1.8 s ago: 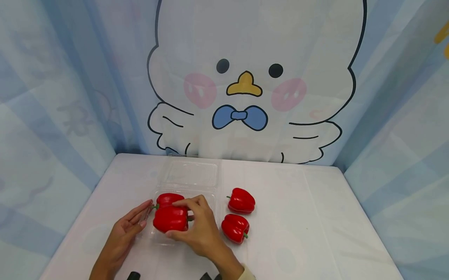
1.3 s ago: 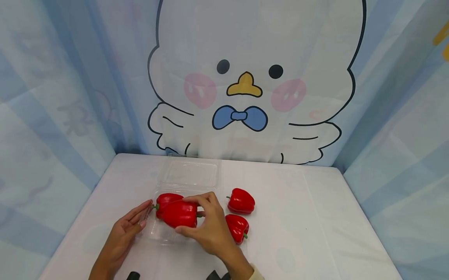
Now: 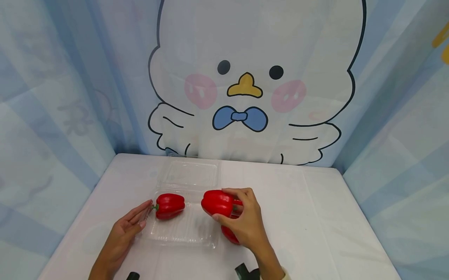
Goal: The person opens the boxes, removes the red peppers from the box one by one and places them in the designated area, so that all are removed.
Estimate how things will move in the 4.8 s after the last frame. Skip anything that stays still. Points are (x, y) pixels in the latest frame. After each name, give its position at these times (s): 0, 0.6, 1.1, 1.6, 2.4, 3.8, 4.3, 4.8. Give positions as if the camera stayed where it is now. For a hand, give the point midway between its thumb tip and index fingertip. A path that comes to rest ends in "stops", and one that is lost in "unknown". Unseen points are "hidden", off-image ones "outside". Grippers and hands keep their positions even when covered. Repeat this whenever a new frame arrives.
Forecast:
red bell pepper: (218, 204) (235, 201) (248, 198) (264, 199) (275, 205) stops
right hand: (219, 201) (236, 197) (251, 196) (265, 197) (278, 201) (282, 190) (265, 181) (244, 179)

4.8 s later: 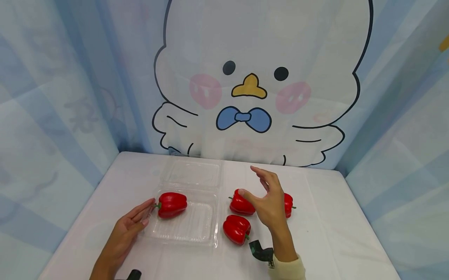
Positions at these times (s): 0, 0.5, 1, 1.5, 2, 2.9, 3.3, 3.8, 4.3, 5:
red bell pepper: (173, 205) (173, 205) (173, 205) (173, 205) (173, 205) (170, 206) (170, 206) (172, 205) (177, 204) (186, 205)
right hand: (247, 179) (224, 178) (203, 179) (184, 186) (175, 194) (169, 203) (170, 204) (173, 203) (177, 201) (187, 202)

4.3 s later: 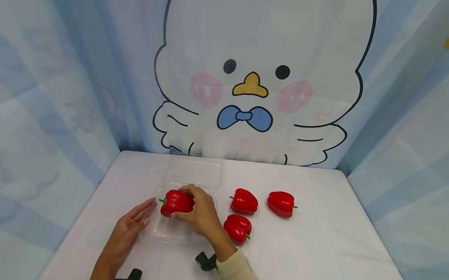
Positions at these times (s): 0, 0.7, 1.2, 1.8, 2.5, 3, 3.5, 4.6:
red bell pepper: (177, 204) (187, 205) (199, 204) (219, 207) (240, 211) (258, 212) (271, 219) (281, 229)
right hand: (178, 200) (187, 202) (200, 201) (219, 204) (241, 207) (260, 208) (274, 215) (282, 224)

